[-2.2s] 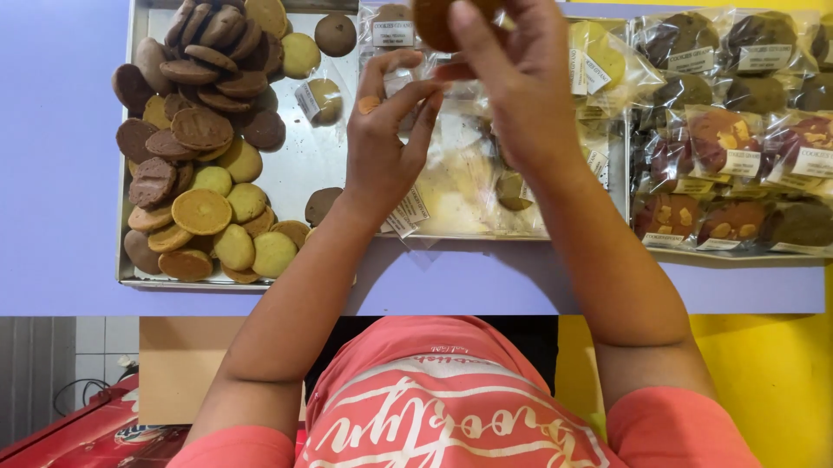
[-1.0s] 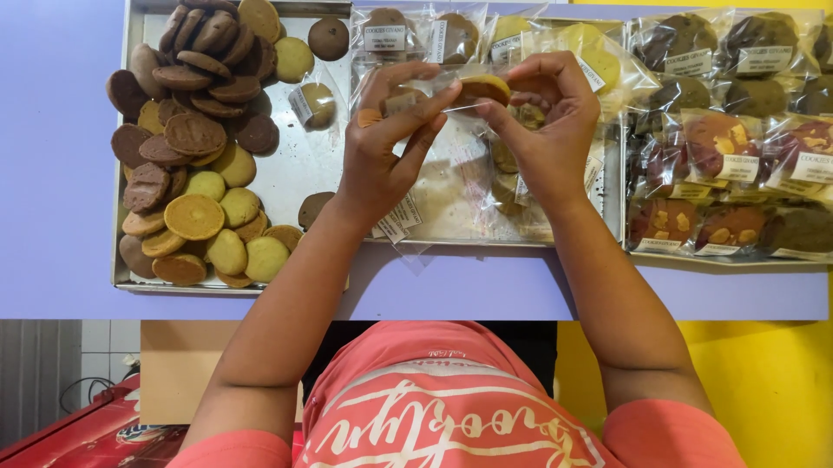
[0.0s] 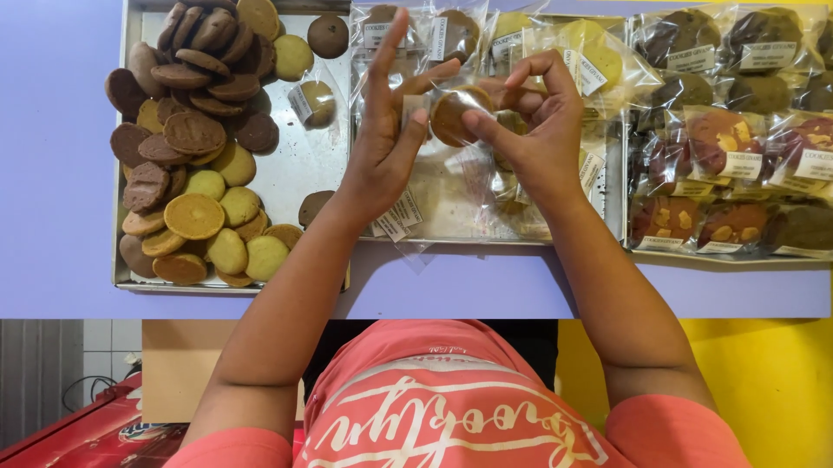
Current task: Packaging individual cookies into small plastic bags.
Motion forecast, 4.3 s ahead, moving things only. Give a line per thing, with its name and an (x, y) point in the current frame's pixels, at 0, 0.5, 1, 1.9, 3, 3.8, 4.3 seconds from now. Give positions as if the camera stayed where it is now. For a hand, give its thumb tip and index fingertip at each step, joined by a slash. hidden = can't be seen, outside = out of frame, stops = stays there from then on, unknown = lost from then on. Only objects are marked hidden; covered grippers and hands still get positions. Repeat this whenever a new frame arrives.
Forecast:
round yellow cookie with browned underside: (459, 116) (454, 117) (429, 107) (459, 112) (441, 118) (453, 89) (447, 100)
clear plastic bag with white label: (456, 116) (459, 116) (441, 107) (464, 100) (448, 100) (456, 90) (455, 100)
left hand: (422, 107)/(401, 27) (426, 105)/(435, 88) (436, 114)/(428, 85) (443, 111)/(436, 111) (422, 93)/(424, 96) (417, 101)/(424, 107) (428, 104)/(412, 117)
right hand: (464, 112)/(511, 84) (458, 115)/(522, 72) (537, 102)/(563, 72) (490, 93)/(507, 98) (470, 102)/(480, 103) (506, 93)/(501, 100) (494, 111)/(495, 126)

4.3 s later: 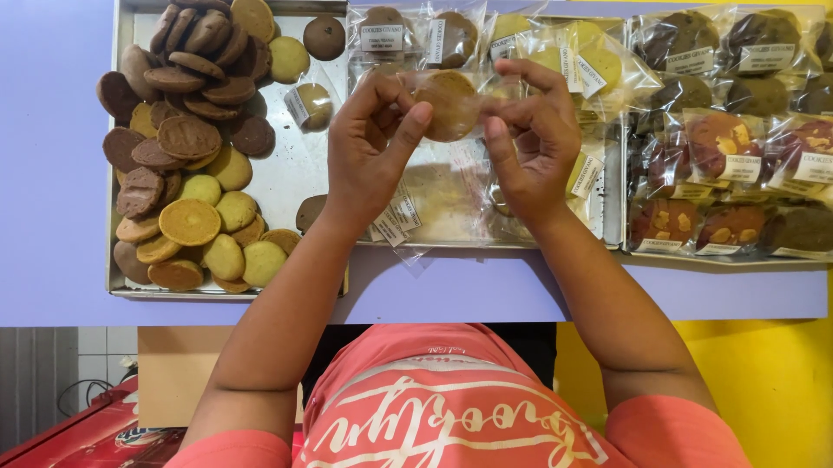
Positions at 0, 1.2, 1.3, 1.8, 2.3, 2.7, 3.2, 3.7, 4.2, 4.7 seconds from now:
round yellow cookie with browned underside: (446, 105) (459, 127) (456, 127) (439, 108) (493, 107) (588, 152) stops
clear plastic bag with white label: (454, 105) (462, 123) (458, 121) (443, 104) (496, 104) (587, 151) stops
clear plastic bag with white label: hidden hidden hidden hidden hidden hidden hidden (437, 202) (445, 198) (445, 168)
left hand: (427, 109)/(411, 122) (450, 132)/(455, 112) (450, 130)/(442, 101) (428, 119)/(428, 98) (467, 165)/(464, 122) (442, 199)/(415, 163) (430, 199)/(416, 157) (412, 175)/(428, 162) (444, 163)/(439, 156) (443, 135)/(446, 91)
right hand: (494, 116)/(494, 131) (509, 111)/(506, 125) (508, 105)/(507, 119) (509, 100)/(493, 61) (510, 101)/(553, 34) (611, 143)/(613, 128) (571, 125)/(603, 95) (459, 110)/(454, 96) (462, 117)/(458, 100) (459, 114)/(460, 114)

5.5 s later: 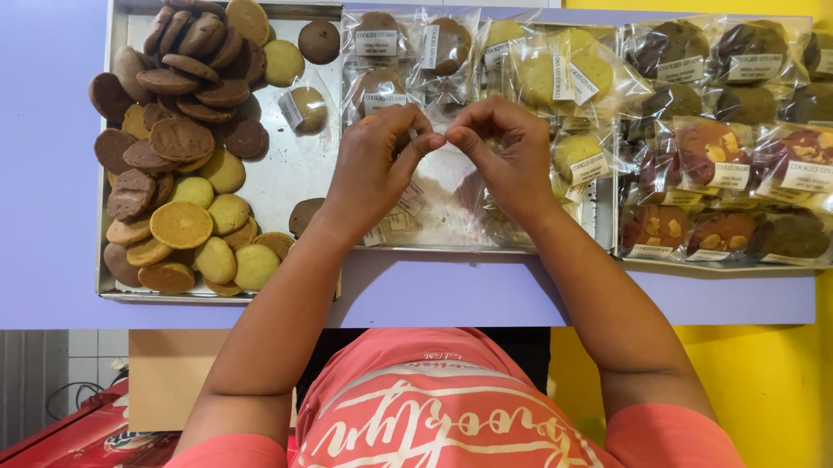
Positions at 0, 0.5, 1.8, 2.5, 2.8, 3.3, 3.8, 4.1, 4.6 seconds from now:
clear plastic bag with white label: (436, 175) (434, 171) (440, 171) (436, 185) (443, 176) (465, 111) (468, 119) stops
left hand: (443, 133)/(431, 145) (437, 124)/(424, 140) (445, 141)/(412, 154) (448, 147)/(439, 144) (449, 142)/(447, 147) (424, 114)/(397, 63) (429, 127)/(431, 82) (431, 130)/(424, 64) (423, 132)/(428, 70)
right hand: (441, 127)/(448, 128) (442, 129)/(440, 128) (453, 125)/(452, 136) (441, 162)/(435, 178) (467, 139)/(464, 180) (463, 124)/(453, 101) (468, 122)/(455, 104) stops

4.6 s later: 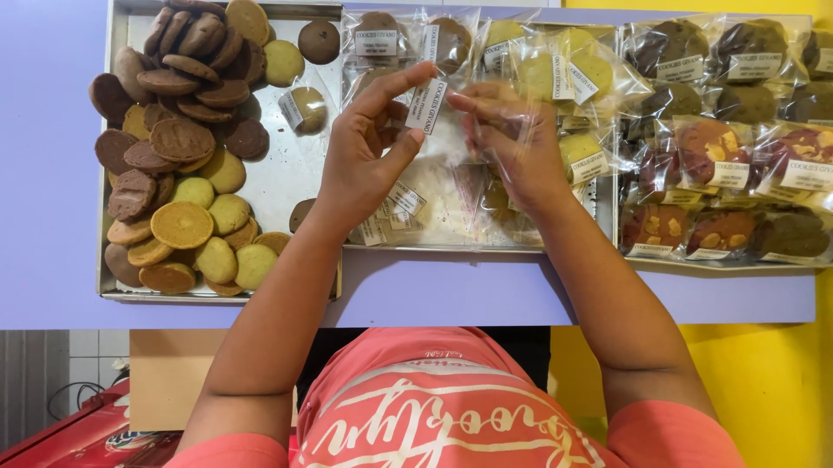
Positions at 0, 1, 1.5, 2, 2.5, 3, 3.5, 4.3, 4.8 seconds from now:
clear plastic bag with white label: (465, 121) (466, 124) (477, 135) (474, 137) (460, 127) (455, 122) (446, 129) (369, 113) (389, 125)
left hand: (421, 131)/(426, 69) (439, 144)/(432, 74) (455, 158)/(455, 90) (448, 151)/(456, 91) (425, 121)/(408, 63) (378, 124)/(412, 115) (434, 131)/(448, 97) (423, 125)/(432, 104) (445, 135)/(439, 136)
right hand: (467, 127)/(455, 103) (456, 126)/(440, 106) (448, 133)/(450, 133) (444, 141)/(447, 137) (448, 133)/(445, 121) (487, 114)/(465, 104) (457, 130)/(440, 119) (351, 74)/(364, 89) (205, 211)/(179, 203)

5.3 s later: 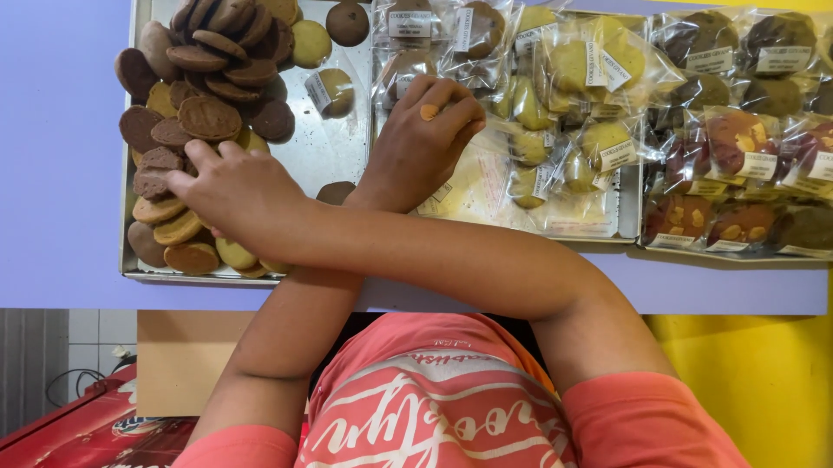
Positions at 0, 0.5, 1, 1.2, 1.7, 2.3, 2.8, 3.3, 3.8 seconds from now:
clear plastic bag with white label: (445, 118) (468, 132) (476, 97) (475, 96) (473, 92) (484, 93) (487, 93) (492, 89) (492, 83)
round yellow cookie with golden underside: (208, 208) (261, 157) (564, 34) (545, 60) (508, 79) (492, 95) (497, 94) (505, 88) (488, 80)
left hand: (476, 116)/(474, 118) (472, 107)/(469, 106) (456, 83)/(460, 80) (452, 78)/(456, 75) (448, 73)/(453, 67) (445, 82)/(447, 49) (465, 94)/(473, 51) (470, 111)/(480, 52) (472, 106)/(461, 43)
right hand: (229, 224)/(174, 177) (275, 149)/(267, 135) (559, 47)/(582, 33) (545, 73)/(566, 57) (509, 87)/(524, 69) (496, 102)/(507, 90) (508, 92)/(526, 73) (522, 77)/(534, 77) (539, 71)/(514, 70)

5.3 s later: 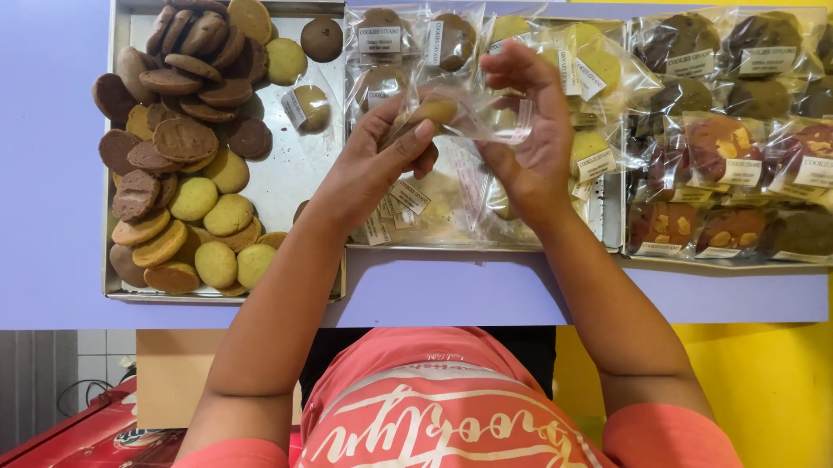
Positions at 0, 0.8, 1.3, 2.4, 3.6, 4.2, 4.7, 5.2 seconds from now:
clear plastic bag with white label: (453, 113) (449, 107) (447, 106) (443, 108) (455, 103) (469, 101) (435, 138) (431, 150)
round yellow cookie with golden underside: (432, 114) (441, 130) (428, 124) (426, 111) (449, 108) (459, 115) (431, 153) (424, 164)
left hand: (429, 129)/(449, 107) (414, 101)/(444, 96) (411, 102)/(404, 116) (413, 104)/(393, 118) (434, 122)/(428, 98) (435, 139)/(426, 96) (413, 110)/(408, 117) (408, 113)/(390, 84)
right hand: (475, 126)/(514, 58) (482, 102)/(490, 109) (476, 105)/(476, 112) (484, 118)/(491, 133) (473, 125)/(446, 131) (463, 124)/(454, 106) (426, 159)/(432, 134) (422, 166)/(433, 149)

